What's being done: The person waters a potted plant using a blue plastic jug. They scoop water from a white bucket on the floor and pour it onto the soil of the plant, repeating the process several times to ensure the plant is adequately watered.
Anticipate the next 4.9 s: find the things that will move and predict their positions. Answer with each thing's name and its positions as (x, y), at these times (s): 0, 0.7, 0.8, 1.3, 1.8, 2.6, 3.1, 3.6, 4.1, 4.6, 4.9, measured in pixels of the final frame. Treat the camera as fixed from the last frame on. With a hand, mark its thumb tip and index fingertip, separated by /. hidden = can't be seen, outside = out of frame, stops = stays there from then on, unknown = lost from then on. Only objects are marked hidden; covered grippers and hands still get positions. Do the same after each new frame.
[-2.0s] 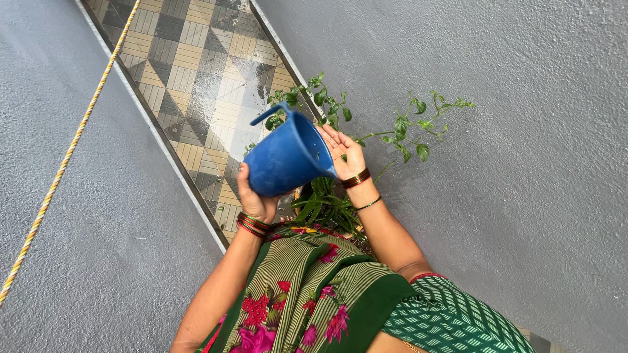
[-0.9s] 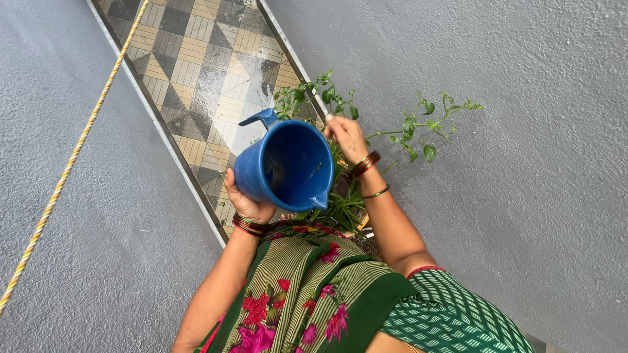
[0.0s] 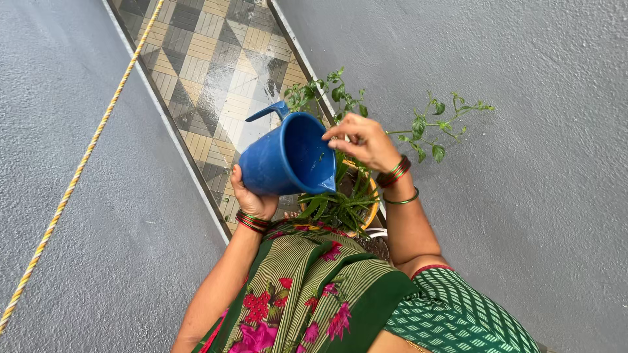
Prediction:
blue plastic jug: (286, 157) (278, 156) (280, 162) (287, 147) (317, 130) (317, 127) (288, 140) (272, 140) (264, 141) (266, 159) (267, 168)
left hand: (232, 167)/(257, 151) (221, 168)/(250, 149) (221, 169)/(251, 150) (253, 154)/(244, 141) (311, 130)/(274, 100) (311, 150)/(268, 104) (281, 166)/(237, 127) (268, 163)/(221, 132) (246, 165)/(209, 137) (203, 171)/(232, 142) (206, 166)/(238, 141)
right hand: (330, 146)/(326, 138) (353, 116)/(352, 113) (351, 113)/(348, 108) (366, 125)/(366, 120) (380, 136)/(382, 133) (377, 142)/(375, 132) (367, 142)/(361, 130) (360, 149)/(355, 140) (366, 153)/(355, 141) (364, 149)/(360, 143) (368, 151)/(364, 144)

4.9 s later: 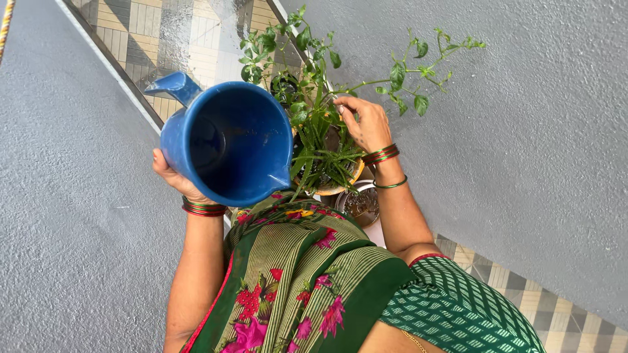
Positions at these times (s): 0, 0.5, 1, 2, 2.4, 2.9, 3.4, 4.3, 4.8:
blue plastic jug: (227, 143) (232, 133) (241, 128) (324, 195) (361, 246) (379, 295) (382, 304) (355, 267) (364, 254)
left hand: (151, 152)/(187, 115) (159, 135)/(197, 99) (170, 140)/(211, 116) (288, 186)/(302, 164) (333, 227)/(335, 208) (366, 273)/(373, 257) (374, 290)/(366, 277) (347, 268)/(360, 249) (364, 257)/(362, 236)
right hand: (342, 109)/(338, 101) (355, 118)/(354, 110) (374, 181)/(375, 172) (372, 250)/(382, 234) (356, 275)/(363, 276) (367, 320)/(369, 309) (377, 340)/(376, 328) (353, 313)/(356, 307) (349, 280)/(352, 281)

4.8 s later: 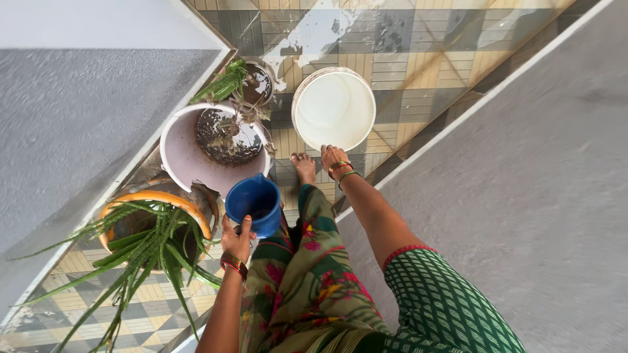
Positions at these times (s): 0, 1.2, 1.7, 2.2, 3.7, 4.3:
blue plastic jug: (253, 204) (246, 177) (255, 165) (273, 167) (265, 193) (267, 208)
white plastic bucket: (334, 110) (352, 100) (334, 180) (324, 250) (303, 51) (304, 71)
left hand: (250, 217)/(228, 211) (245, 197)/(219, 182) (252, 185)/(230, 164) (260, 182)/(246, 161) (255, 214)/(238, 193) (258, 232)/(237, 208)
right hand: (321, 161)/(325, 150) (364, 139)/(353, 131) (349, 225)/(342, 209) (296, 272)/(295, 241) (318, 94)/(318, 90) (318, 194)/(317, 193)

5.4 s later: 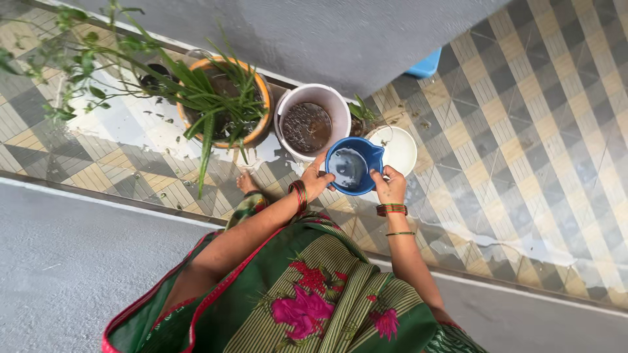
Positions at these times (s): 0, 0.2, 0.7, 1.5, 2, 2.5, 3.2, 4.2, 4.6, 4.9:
blue plastic jug: (353, 166) (342, 156) (261, 119) (87, 107) (42, 152) outside (11, 71) outside outside outside
left hand: (334, 176)/(333, 147) (319, 169)/(316, 144) (222, 125)/(232, 120) (48, 137)/(86, 110) (14, 174)/(21, 145) outside outside outside outside outside
right hand: (373, 170)/(377, 179) (363, 161)/(366, 171) (285, 116)/(291, 128) (90, 78)/(112, 86) (21, 96)/(51, 111) (55, 21)/(70, 44) outside/(48, 12) (33, 8)/(58, 17) outside/(42, 10) outside/(60, 9)

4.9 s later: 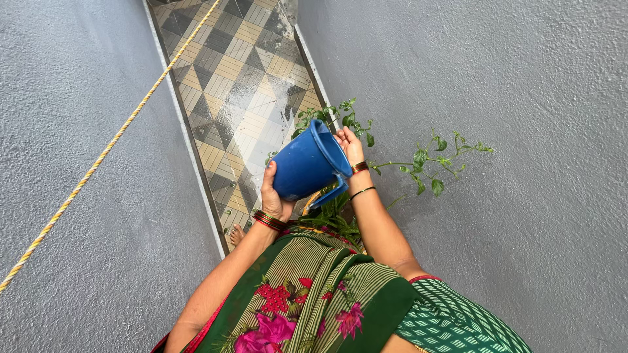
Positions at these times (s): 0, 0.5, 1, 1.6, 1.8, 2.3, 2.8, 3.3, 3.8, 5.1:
blue plastic jug: (310, 162) (309, 158) (296, 157) (308, 162) (306, 160) (304, 163) (309, 163) (302, 161) stops
left hand: (270, 163)/(287, 156) (266, 161)/(290, 152) (255, 166)/(278, 155) (270, 166)/(282, 158) (265, 165)/(285, 159) (264, 167)/(282, 161) (270, 166)/(286, 157) (262, 168)/(283, 160) (274, 168)/(275, 158) (268, 167)/(281, 158)

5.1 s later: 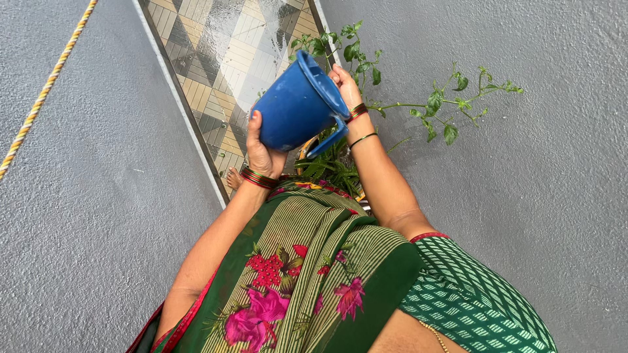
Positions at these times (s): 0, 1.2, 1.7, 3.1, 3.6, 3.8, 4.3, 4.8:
blue plastic jug: (297, 105) (302, 105) (289, 102) (270, 101) (239, 102) (246, 103) (277, 105) (295, 112)
left hand: (254, 113)/(271, 101) (258, 112)/(277, 98) (240, 113)/(270, 99) (225, 115)/(231, 98) (191, 129)/(218, 107) (197, 128)/(223, 106) (226, 121)/(252, 105) (257, 123)/(251, 105)
right hand: (336, 64)/(339, 80) (340, 65)/(342, 81) (401, 33)/(408, 64) (301, 66)/(294, 80) (296, 6)/(311, 31) (335, 11)/(348, 37) (374, 48)/(362, 69) (332, 81)/(324, 90)

